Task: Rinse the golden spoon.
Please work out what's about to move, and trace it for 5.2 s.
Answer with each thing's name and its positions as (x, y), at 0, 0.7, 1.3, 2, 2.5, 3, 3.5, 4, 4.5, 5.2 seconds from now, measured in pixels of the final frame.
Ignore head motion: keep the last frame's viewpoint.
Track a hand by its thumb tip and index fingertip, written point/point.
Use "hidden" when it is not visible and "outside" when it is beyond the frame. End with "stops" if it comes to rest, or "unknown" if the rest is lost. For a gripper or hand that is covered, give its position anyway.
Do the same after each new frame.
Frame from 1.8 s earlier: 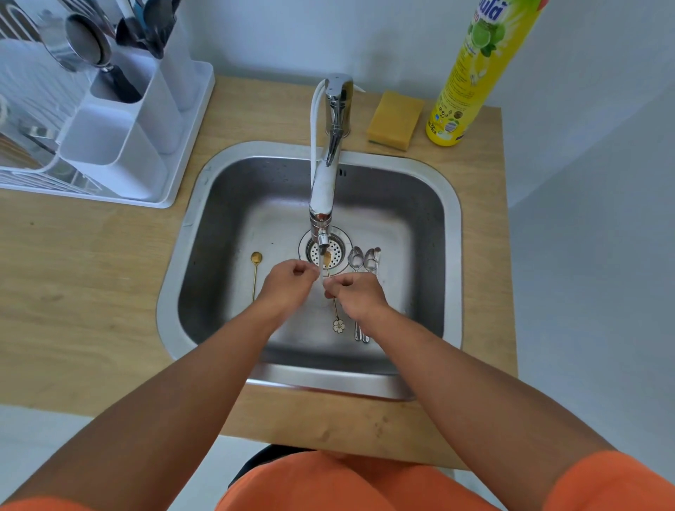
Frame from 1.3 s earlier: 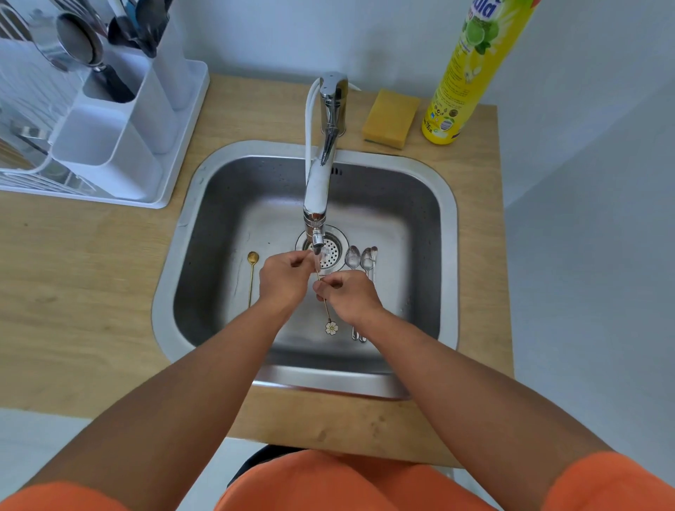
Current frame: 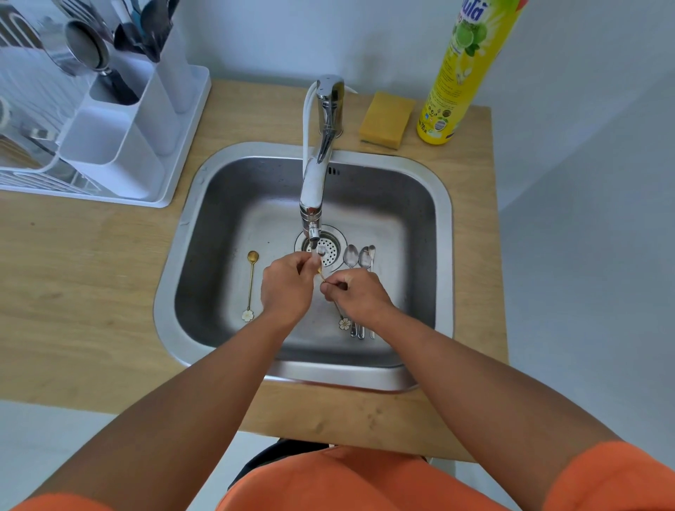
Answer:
golden spoon with flower handle: (331, 296) (329, 295) (329, 295) (325, 295) (322, 301) (327, 301) (319, 289) (316, 281) (305, 276) (317, 274)
left hand: (315, 254)/(319, 268) (317, 248)/(319, 268) (304, 256)/(329, 269) (310, 254)/(317, 268) (315, 263)/(322, 260) (313, 262)/(321, 265) (299, 267)/(308, 278) (311, 288)/(322, 294) (307, 281)/(307, 288) (314, 283)/(312, 292)
right hand: (323, 285)/(325, 298) (321, 285)/(326, 301) (323, 287)/(328, 302) (322, 288)/(320, 301) (316, 291)/(316, 306) (322, 291)/(315, 298) (318, 277)/(317, 280) (318, 271)/(318, 273) (308, 267)/(310, 270) (322, 262)/(319, 262)

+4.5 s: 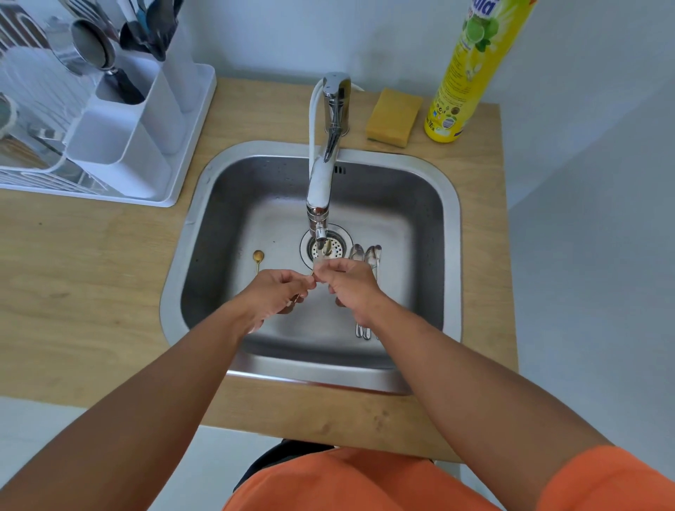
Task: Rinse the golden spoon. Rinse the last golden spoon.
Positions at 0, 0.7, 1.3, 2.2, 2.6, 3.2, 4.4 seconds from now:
golden spoon with flower handle: (311, 276) (324, 277) (325, 284) (387, 290) stops
golden spoon with flower handle: (258, 267) (258, 267) (258, 267) (262, 286) (283, 295) (325, 293) (330, 307)
left hand: (313, 280)/(312, 287) (320, 283)/(318, 291) (322, 286)/(328, 295) (261, 290)/(250, 298) (280, 298)/(274, 314) (318, 301)/(314, 314) (326, 273)/(325, 268)
right hand: (314, 267)/(316, 269) (328, 262)/(325, 262) (324, 275)/(324, 274) (392, 288)/(390, 286) (388, 279)/(389, 277) (329, 283)/(323, 285) (326, 289)/(321, 296)

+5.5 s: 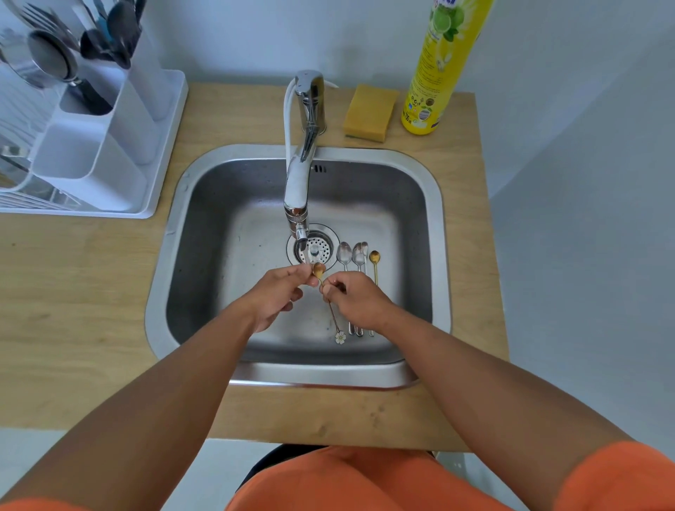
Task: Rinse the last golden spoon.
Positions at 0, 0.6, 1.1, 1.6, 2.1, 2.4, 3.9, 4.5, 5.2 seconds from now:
golden spoon with flower handle: (329, 303) (324, 307) (326, 302) (327, 292) (320, 300) (321, 297) (306, 277) (311, 281) (369, 284)
left hand: (307, 264)/(322, 273) (312, 263)/(314, 279) (317, 254)/(313, 273) (309, 262)/(318, 263) (310, 254)/(312, 257) (314, 256)/(319, 252) (303, 283)/(310, 288) (311, 282)/(312, 293) (320, 302)/(322, 312)
right hand: (326, 285)/(323, 298) (317, 287)/(315, 299) (319, 285)/(320, 298) (324, 275)/(322, 285) (314, 281)/(313, 293) (315, 277)/(316, 290) (310, 264)/(307, 273) (308, 271)/(306, 270) (362, 267)/(355, 274)

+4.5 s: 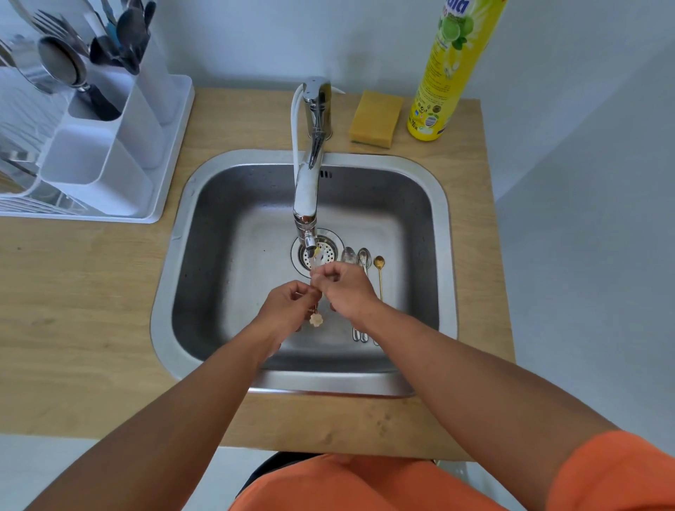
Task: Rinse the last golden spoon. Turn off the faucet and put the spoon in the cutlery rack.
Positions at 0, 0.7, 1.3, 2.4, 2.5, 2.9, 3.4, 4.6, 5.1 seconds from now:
golden spoon with flower handle: (316, 287) (374, 290) (381, 292) (381, 284) stops
left hand: (316, 288)/(317, 298) (325, 307)/(327, 318) (324, 308)/(324, 320) (292, 279)/(288, 292) (287, 272)/(280, 286) (248, 163)/(251, 182) (300, 93)/(328, 98) (345, 281)/(339, 296) (354, 294)/(344, 304)
right hand: (314, 276)/(311, 275) (367, 273)/(360, 279) (383, 291)/(385, 290) (351, 297)/(355, 298) (352, 301)/(355, 301) (359, 306)/(363, 304) (363, 308)/(365, 308) (374, 294)/(377, 296) (367, 296)/(370, 302)

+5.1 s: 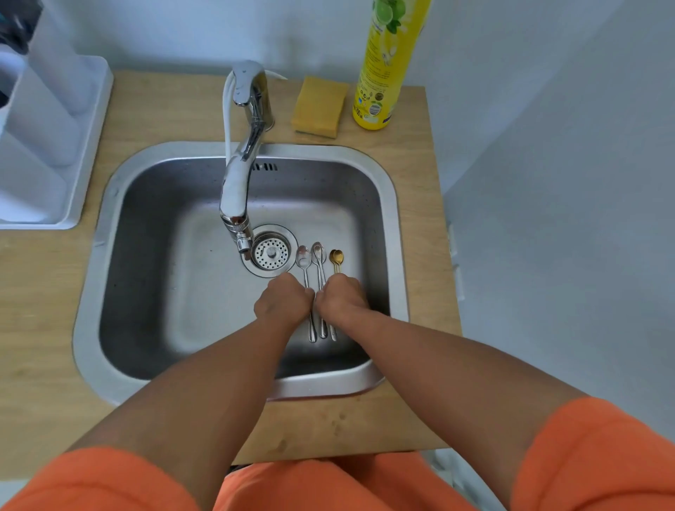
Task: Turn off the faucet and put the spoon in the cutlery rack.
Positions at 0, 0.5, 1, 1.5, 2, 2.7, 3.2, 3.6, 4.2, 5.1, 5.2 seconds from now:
silver spoon: (309, 293) (289, 302) (276, 304) (182, 245) outside outside outside stops
silver spoon: (321, 291) (316, 290) (316, 292) (272, 302) (176, 305) outside outside outside outside stops
left hand: (308, 291)/(299, 302) (293, 301)/(279, 295) (279, 304)/(272, 315) (185, 243)/(185, 247) outside outside (40, 265)/(29, 260) (98, 258)/(98, 252) (229, 298)/(233, 299) (328, 273)/(317, 279) (327, 275)/(315, 282)
right hand: (322, 293)/(325, 299) (316, 290)/(324, 290) (313, 294)/(326, 294) (278, 305)/(280, 305) (204, 314)/(194, 309) outside outside (3, 127)/(1, 157) (253, 279)/(250, 291) (339, 280)/(342, 279) (334, 279)/(340, 277)

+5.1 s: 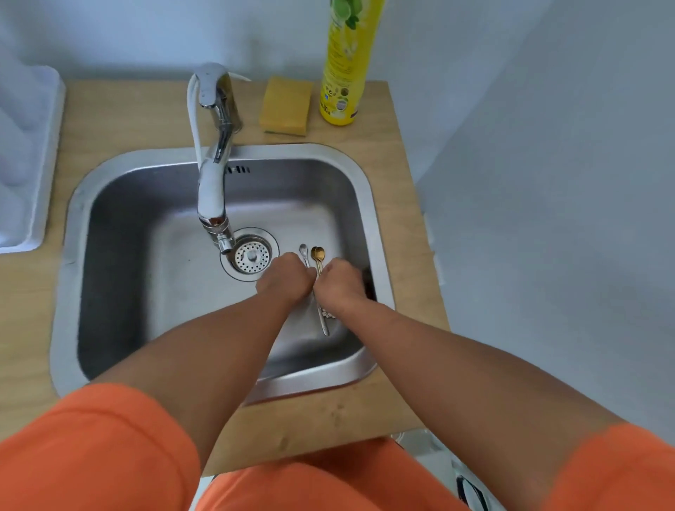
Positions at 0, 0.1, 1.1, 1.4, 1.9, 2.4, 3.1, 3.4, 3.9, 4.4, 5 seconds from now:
golden spoon with flower handle: (322, 270) (322, 270) (322, 270) (322, 270) (322, 270) (322, 270) (322, 270) (322, 270) (322, 270) (321, 290) (222, 309)
golden spoon with flower handle: (320, 277) (320, 277) (310, 292) (265, 291) (157, 298) outside outside outside stops
thin silver spoon with small bowl: (314, 290) (314, 290) (239, 290) (152, 270) outside outside hidden hidden hidden hidden hidden
left hand: (311, 270)/(301, 278) (311, 273)/(299, 281) (227, 273)/(231, 277) (140, 254)/(143, 262) outside outside outside outside (33, 325)/(27, 293) (30, 324)/(15, 284) (30, 322)/(16, 282)
right hand: (323, 276)/(326, 275) (318, 275)/(324, 273) (310, 288)/(313, 291) (264, 291)/(268, 286) (145, 305)/(150, 300) outside outside outside (228, 270)/(222, 276) (325, 294)/(332, 286) (225, 310)/(236, 313)

